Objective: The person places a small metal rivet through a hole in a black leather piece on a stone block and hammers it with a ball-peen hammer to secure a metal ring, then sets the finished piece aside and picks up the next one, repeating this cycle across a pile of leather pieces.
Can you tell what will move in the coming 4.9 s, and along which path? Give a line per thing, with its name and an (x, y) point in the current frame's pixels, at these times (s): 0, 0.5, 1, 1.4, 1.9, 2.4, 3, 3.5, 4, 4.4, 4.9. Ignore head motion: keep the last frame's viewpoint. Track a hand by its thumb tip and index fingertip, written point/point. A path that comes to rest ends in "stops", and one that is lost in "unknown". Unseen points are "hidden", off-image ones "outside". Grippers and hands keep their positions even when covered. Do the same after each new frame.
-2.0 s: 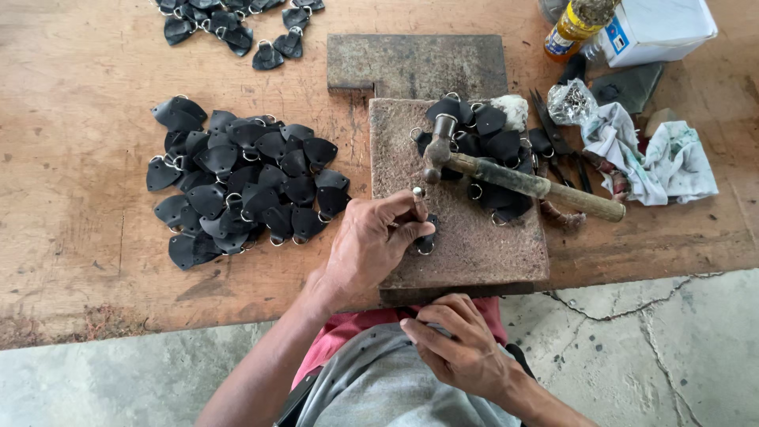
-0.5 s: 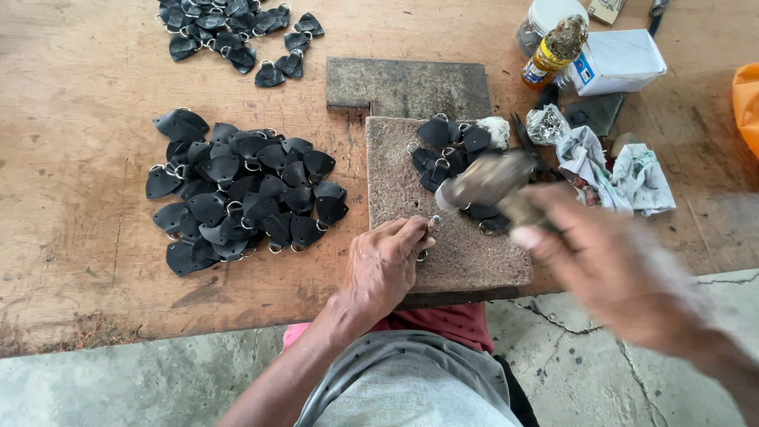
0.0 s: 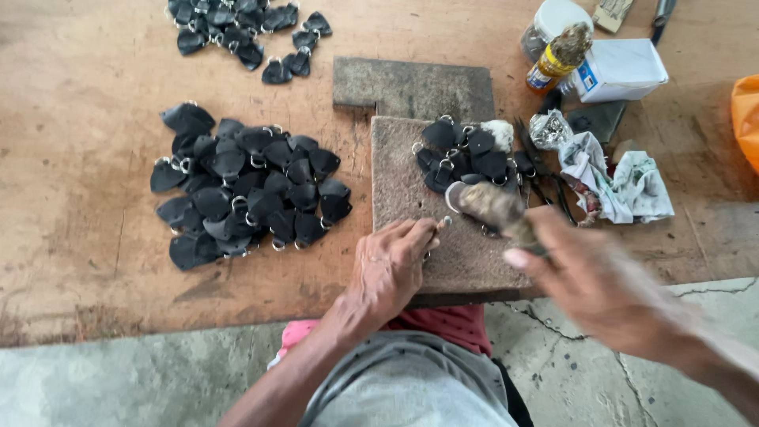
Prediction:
ball-peen hammer: (522, 235) (535, 223) (505, 242) (511, 232) (515, 238) stops
slim metal punch: (439, 228) (438, 230) (431, 233) (367, 209) (409, 229) (428, 223) (426, 247) (324, 195) (300, 206) (355, 221) (388, 219)
black leather piece with ring: (426, 251) (427, 251) (424, 251) (396, 220) (440, 254) (430, 260) (425, 257) (335, 201) (317, 207) hidden hidden
black leather piece with ring: hidden hidden hidden hidden hidden hidden hidden (433, 165) (421, 205) (422, 240) (416, 234)
left hand: (427, 238)/(432, 229) (422, 243)/(432, 230) (424, 243)/(429, 235) (368, 205)/(377, 202) (419, 246)/(419, 232) (435, 243)/(411, 240) (430, 283)/(417, 237) (343, 223)/(324, 192) (346, 201)/(314, 201) (374, 235)/(364, 234) (402, 241)/(400, 221)
right hand: (530, 256)/(529, 249) (540, 266)/(535, 254) (501, 269)/(504, 227) (492, 240)/(490, 205) (431, 276)/(422, 258) (426, 285)/(426, 271) (458, 259)/(462, 258) (426, 167)/(419, 143) (414, 224)/(417, 212) (420, 236)/(402, 226) (462, 217)/(456, 190)

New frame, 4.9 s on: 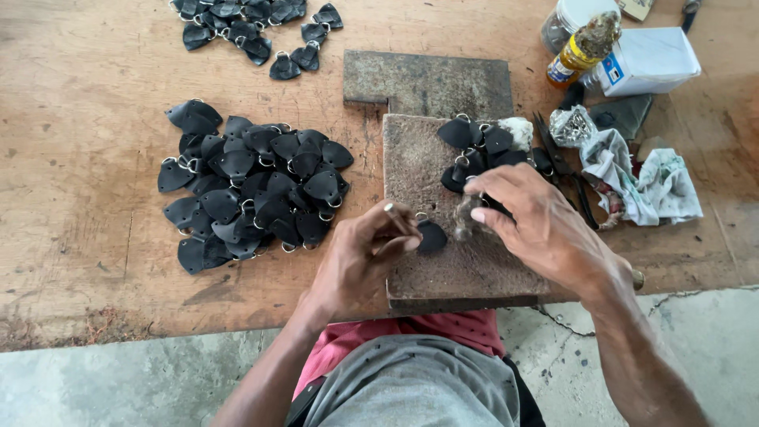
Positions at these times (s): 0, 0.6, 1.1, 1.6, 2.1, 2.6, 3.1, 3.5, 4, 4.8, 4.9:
ball-peen hammer: (534, 243) (527, 238) (520, 228) (692, 249) (516, 225) (569, 232) (739, 236) (553, 235) (524, 203) stops
slim metal punch: (400, 221) (411, 215) (426, 224) (430, 229) (402, 201) (433, 210) (445, 222) (452, 223) (372, 221) (388, 241) (381, 231)
left hand: (414, 243)/(412, 222) (422, 235)/(411, 226) (411, 244)/(423, 230) (422, 241)/(427, 228) (420, 220)/(408, 214) (443, 226)/(437, 219) (440, 228)/(449, 221) (430, 236)/(454, 221) (389, 225)/(381, 225) (406, 255)/(400, 254) (399, 245)/(394, 241)
right hand: (477, 218)/(470, 190) (496, 254)/(520, 215) (507, 247)/(508, 232) (676, 254)/(602, 252) (493, 231)/(497, 238) (545, 248)/(539, 247) (690, 275)/(662, 253) (532, 273)/(531, 258) (493, 207)/(492, 167) (455, 240)/(461, 238) (454, 259)/(461, 241)

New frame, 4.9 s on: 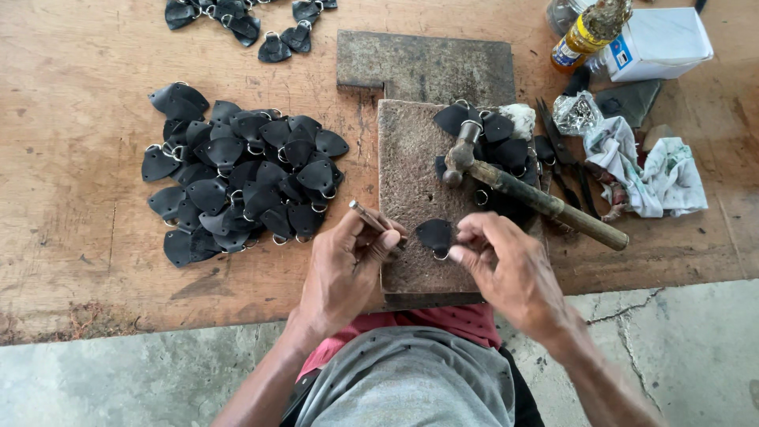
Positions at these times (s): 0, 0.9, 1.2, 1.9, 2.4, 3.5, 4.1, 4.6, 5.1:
ball-peen hammer: (519, 190) (519, 190) (519, 190) (519, 192) (591, 167) (513, 243) (519, 244) (548, 254) (548, 248)
slim metal punch: (376, 223) (419, 195) (420, 197) (427, 205) (439, 215) (443, 220) (438, 225) (391, 193) (385, 200)
black leather piece with ring: (434, 235) (434, 232) (433, 233) (433, 236) (431, 242) (434, 242) (432, 244) (423, 217) (404, 222)
left hand: (395, 237)/(389, 233) (431, 219)/(420, 211) (433, 220)/(420, 212) (434, 224)/(427, 218) (437, 228)/(436, 218) (436, 231)/(439, 225) (438, 233)/(435, 225) (401, 194)/(403, 198) (400, 218)/(403, 211)
right hand: (451, 251)/(458, 233) (434, 276)/(427, 251) (434, 276)/(428, 252) (472, 196)/(495, 163) (573, 178)/(562, 176) (500, 255)/(519, 240) (519, 279)/(528, 269) (511, 260)/(503, 218) (450, 299)/(461, 277)

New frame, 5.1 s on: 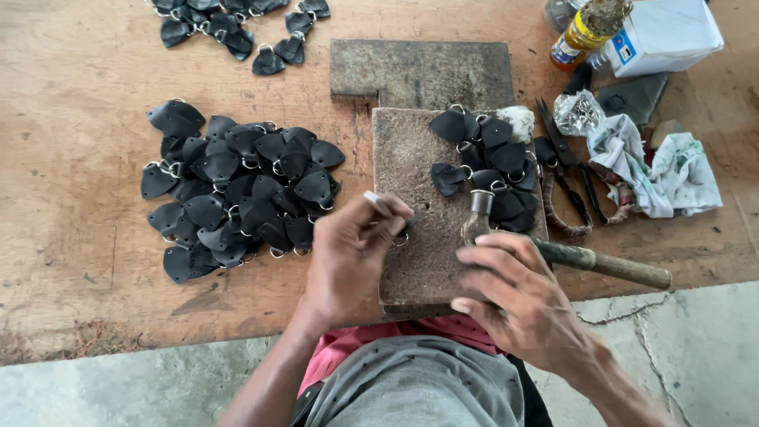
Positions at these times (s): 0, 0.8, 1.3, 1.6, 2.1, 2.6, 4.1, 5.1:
ball-peen hammer: (548, 251) (548, 251) (548, 251) (548, 251) (548, 251) (548, 251) (548, 251) (757, 279)
slim metal punch: (383, 209) (411, 230) (310, 190) (446, 133) (520, 93) (438, 110) (403, 221) (429, 232)
black leather piece with ring: (402, 230) (413, 229) (349, 216) stops
black leather piece with ring: (447, 178) (447, 178) (425, 220) (429, 224) (434, 231) (429, 240) (427, 238) (433, 237)
left hand: (398, 227)/(402, 219) (419, 255)/(404, 225) (355, 201)/(323, 184) (464, 150)/(464, 150) (521, 116)/(505, 104) (450, 127)/(452, 115) (417, 234)/(409, 227) (423, 241)/(424, 234)
right hand: (452, 308)/(462, 284) (473, 206)/(471, 183) (433, 233)/(416, 230) (420, 267)/(413, 248) (409, 274)/(406, 242) (415, 261)/(415, 212) (508, 254)/(522, 206) outside/(733, 300)

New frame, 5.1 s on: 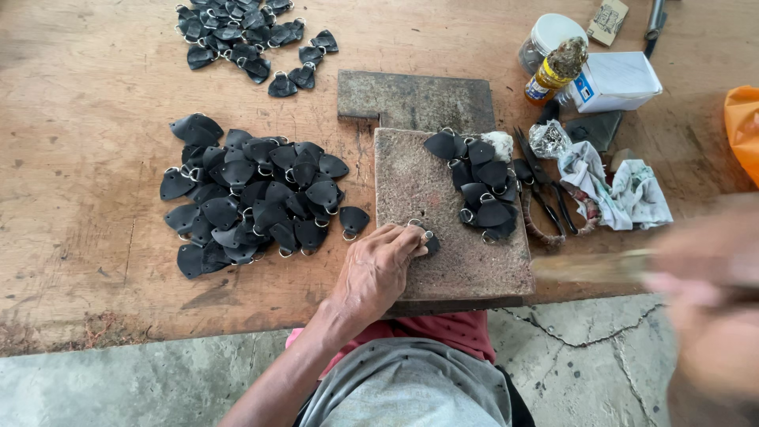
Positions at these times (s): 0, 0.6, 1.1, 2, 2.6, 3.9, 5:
ball-peen hammer: (688, 255) (490, 239) (493, 245) (535, 256) (538, 258) (521, 217) (504, 202)
slim metal punch: (423, 240) (366, 206) (417, 211) (416, 229) (421, 236) (384, 214) (383, 241)
left hand: (417, 248)/(418, 241) (384, 218)/(382, 211) (431, 231)/(418, 230) (432, 245)/(423, 240) (432, 247)/(425, 241) (402, 219)/(394, 220) (392, 261)/(382, 261)
right hand: (741, 299)/(676, 279) (473, 235)/(468, 236) (479, 230)/(469, 237) (520, 258)/(511, 265) (521, 264)/(512, 263) (483, 215)/(488, 184) (417, 257)/(407, 228)

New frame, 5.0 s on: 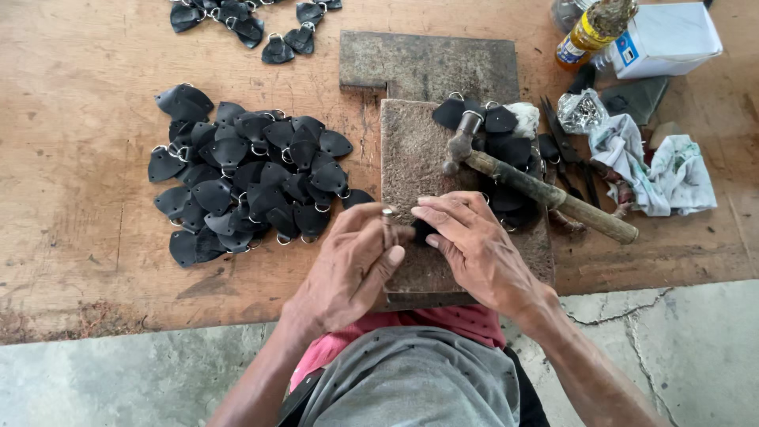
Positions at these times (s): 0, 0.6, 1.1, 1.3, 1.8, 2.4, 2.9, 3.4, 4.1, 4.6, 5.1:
ball-peen hammer: (524, 185) (524, 185) (524, 185) (524, 185) (524, 185) (524, 185) (524, 179) outside (551, 228) (753, 279) (673, 201)
slim metal punch: (389, 228) (381, 234) (411, 195) (418, 194) (420, 197) (431, 208) (436, 215) (441, 217) (445, 215) stops
black leather piece with ring: (422, 230) (429, 228) (432, 230) (432, 232) (432, 233) (433, 234) stops
left hand: (398, 250)/(388, 249) (389, 254)/(377, 253) (428, 222)/(422, 212) (431, 218)/(419, 211) (434, 223)/(421, 212) (435, 228)/(429, 222) (433, 230)/(430, 225) (439, 230)/(435, 222) (438, 225)/(440, 218) stops
right hand: (426, 243)/(416, 211) (437, 260)/(452, 241) (439, 280)/(431, 252) (441, 285)/(429, 255) (440, 284)/(427, 254) (487, 214)/(493, 196) (490, 170)/(505, 159) (724, 237)/(682, 207) (520, 255)/(529, 245) outside/(716, 241) (593, 253)/(583, 225)

